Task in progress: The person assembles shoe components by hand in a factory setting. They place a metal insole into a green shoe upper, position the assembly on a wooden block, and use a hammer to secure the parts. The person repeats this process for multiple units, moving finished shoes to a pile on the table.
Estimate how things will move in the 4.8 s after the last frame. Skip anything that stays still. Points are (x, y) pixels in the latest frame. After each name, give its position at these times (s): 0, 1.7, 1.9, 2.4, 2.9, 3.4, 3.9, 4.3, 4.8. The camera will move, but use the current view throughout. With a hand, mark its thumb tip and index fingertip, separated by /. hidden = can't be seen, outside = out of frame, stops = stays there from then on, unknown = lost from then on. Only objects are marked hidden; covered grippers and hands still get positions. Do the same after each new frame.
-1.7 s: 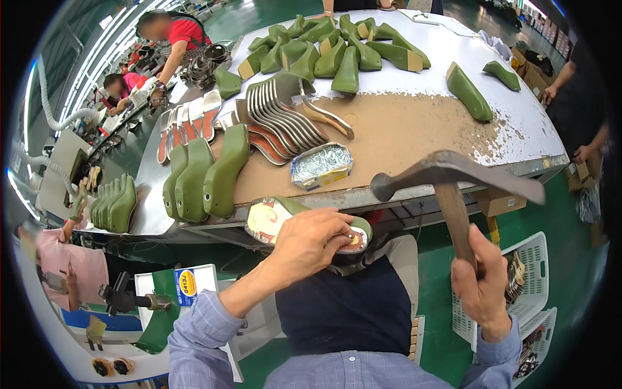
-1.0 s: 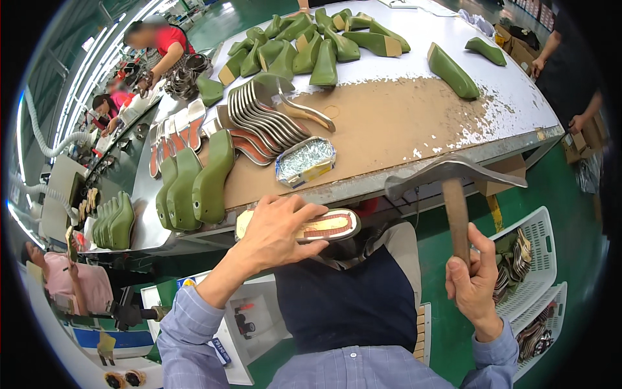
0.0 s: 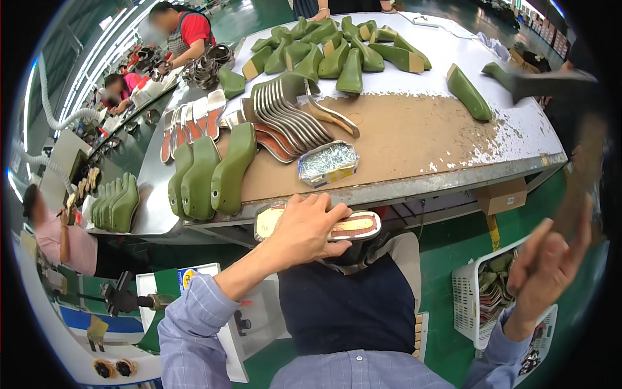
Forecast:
cobbler's hammer with wooden handle: (583, 151) (419, 152) stops
green shoe last with attached insole: (316, 225) (308, 232) (315, 230) (315, 234) (311, 234) (301, 203) (293, 197) (301, 209) (198, 188)
green shoe last with attached insole: (233, 169) (233, 169) (233, 169) (233, 169) (160, 188) (143, 189) (178, 181) (156, 194) (148, 195)
pair of green shoe lasts with insoles: (197, 178) (195, 172) (201, 173) (136, 198) stops
left hand: (344, 245)/(344, 214) (207, 188)/(184, 189) (202, 197)/(182, 197) (184, 183)/(169, 178) (160, 205)/(146, 199) (332, 215)/(265, 171) (188, 204)/(163, 188) (147, 206)/(135, 198) (208, 196)/(193, 169)
right hand: (547, 240)/(565, 190) (351, 248)/(333, 215) (358, 244)/(346, 210) (353, 247)/(345, 211) (355, 245)/(339, 213) (339, 234)/(337, 197) (312, 217)/(318, 204) (319, 230)/(325, 216) (241, 220)/(244, 168)

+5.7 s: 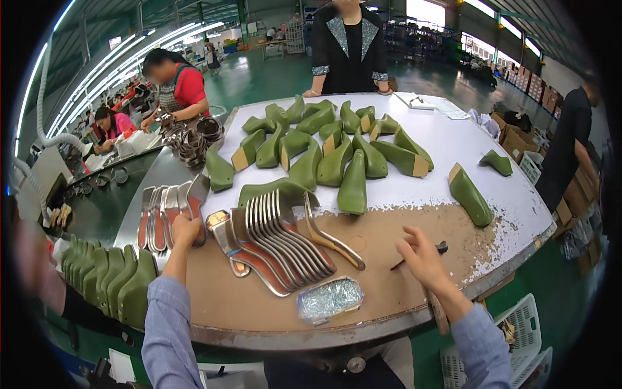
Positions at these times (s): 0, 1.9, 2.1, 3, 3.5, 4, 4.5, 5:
cobbler's hammer with wooden handle: (431, 290) (431, 290) (431, 290) (431, 290) (431, 290) (431, 290) (447, 296) (428, 363)
green shoe last: (372, 159) (288, 362) (320, 358) (326, 354) (329, 354) (317, 367) stops
silver and red insole: (196, 207) hidden (296, 331) (314, 348) (317, 348) (317, 364) stops
left hand: (197, 220)/(191, 225) (248, 361)/(292, 343) outside/(283, 339) (322, 286)/(321, 281) (331, 282)/(334, 276) (358, 358)/(356, 352) (362, 358)/(360, 355) (366, 359)/(361, 354)
right hand: (399, 243)/(403, 230) outside/(313, 361) outside/(360, 364) (357, 370)/(358, 351) (357, 370)/(357, 351) (414, 318)/(430, 294) (454, 333)/(451, 312) (446, 387)/(448, 368)

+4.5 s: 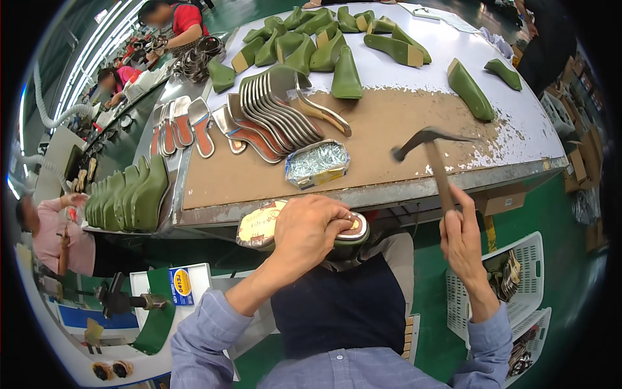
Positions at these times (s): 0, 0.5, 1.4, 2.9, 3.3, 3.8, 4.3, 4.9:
cobbler's hammer with wooden handle: (437, 167) (405, 218) (517, 213) (412, 224) (444, 162) (384, 240) (425, 177) (449, 164)
green shoe last: (303, 233) (302, 234) (301, 238) (301, 243) (306, 249) (285, 235) (261, 216) (171, 175)
silver and red insole: (301, 224) (300, 225) (304, 228) (304, 231) (318, 222) (285, 216) (274, 198) hidden
left hand: (345, 222)/(344, 219) (350, 224)/(345, 219) (332, 243)/(322, 213) (330, 244)/(307, 179) (353, 236)/(338, 197) (336, 213)/(328, 177) (310, 204)/(291, 163) (178, 201)/(162, 203)
right hand: (449, 217)/(447, 193) (432, 272)/(432, 239) (463, 287)/(487, 256) (409, 275)/(417, 247) (455, 196)/(451, 172) (413, 275)/(399, 255) (440, 211)/(434, 189) (397, 148)/(399, 137)

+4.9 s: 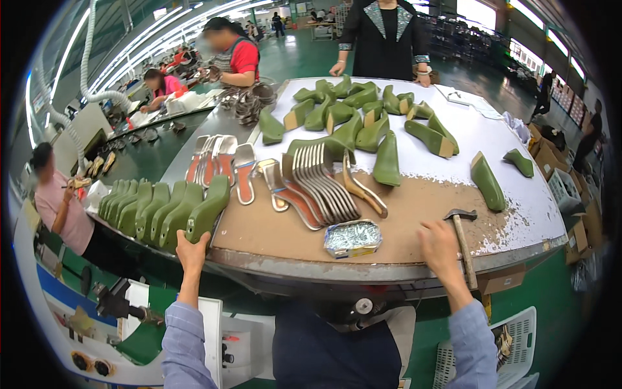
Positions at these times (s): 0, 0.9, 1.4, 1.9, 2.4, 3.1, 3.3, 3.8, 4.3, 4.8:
cobbler's hammer with wooden handle: (463, 241) (463, 241) (463, 241) (463, 241) (463, 241) (463, 241) (463, 241) (469, 244) (449, 289) (447, 301)
green shoe last: (387, 160) (385, 162) (352, 250) (343, 289) (327, 299) (335, 303) (326, 300) (337, 299) stops
silver and red insole: (244, 174) (257, 222) (293, 237) (340, 255) (333, 283) (335, 289) (319, 289) (328, 290) stops
left hand: (206, 234)/(189, 230) (265, 208)/(274, 214) (330, 226)/(368, 240) (262, 235)/(306, 206) (334, 238)/(338, 224) (379, 246)/(376, 243) (364, 290)/(359, 285) (367, 295)/(366, 292) (370, 297)/(369, 294) (368, 303)/(366, 281)
right hand: (421, 233)/(425, 224) (386, 170)/(386, 175) (361, 189)/(378, 172) (369, 308)/(389, 280) (363, 315)/(367, 296) (367, 315)/(371, 295) (362, 318)/(364, 294) (468, 277)/(472, 253) (451, 332)/(461, 309) (446, 343)/(458, 318)

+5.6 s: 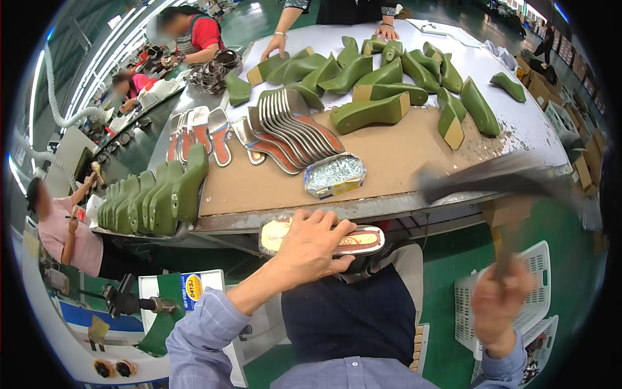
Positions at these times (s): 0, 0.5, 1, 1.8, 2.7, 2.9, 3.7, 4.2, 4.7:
cobbler's hammer with wooden handle: (507, 222) (411, 243) (400, 238) (441, 167) (438, 166) (435, 182) stops
green shoe last: (321, 245) (325, 244) (321, 246) (240, 182) (203, 190) stops
green shoe last: (391, 93) (391, 93) (391, 93) (391, 93) (391, 93) (391, 93) (391, 93) (380, 100) (386, 87)
silver and red insole: (220, 136) (220, 136) (220, 136) (220, 136) (221, 131) (195, 111) (268, 158) (276, 203) (298, 194)
left hand: (348, 259)/(351, 227) (350, 257)/(350, 228) (348, 258)/(348, 227) (238, 188)/(213, 159) (231, 148)/(215, 141) (209, 122)/(190, 119) (260, 172)/(268, 165) (273, 214)/(279, 207) (298, 204)/(295, 189)
right hand: (462, 294)/(481, 254) (435, 296)/(443, 263) (427, 280)/(426, 255) (458, 206)/(455, 190) (452, 199)/(457, 178) (415, 157)/(423, 132) (490, 121)/(497, 113) (413, 124)/(398, 95) (416, 108)/(408, 72)

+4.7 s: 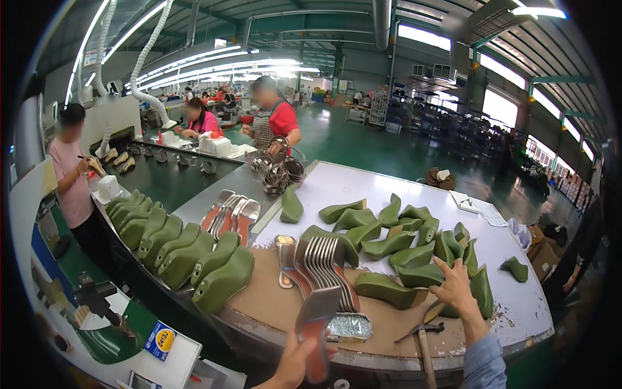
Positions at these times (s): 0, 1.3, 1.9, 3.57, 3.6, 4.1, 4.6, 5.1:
cobbler's hammer with wooden handle: (425, 350) (425, 350) (425, 350) outside (391, 384) (419, 387) (409, 386) (473, 354)
green shoe last: (421, 276) (315, 372) (314, 377) (320, 381) (320, 382) (322, 378) (320, 379) (316, 379)
silver and red insole: (316, 331) (319, 360) (322, 363) (320, 373) (321, 374) (323, 372) (322, 373) (316, 372)
left hand: (313, 339)/(314, 325) (284, 330)/(287, 319) (335, 312)/(334, 310) (354, 382)/(351, 372) (354, 384)/(352, 372) (340, 386)/(339, 364) (336, 387)/(335, 365) (337, 387)/(333, 364)
right hand: (434, 291)/(440, 260) outside/(344, 374) (330, 387)/(343, 370) outside outside outside outside outside/(462, 379)

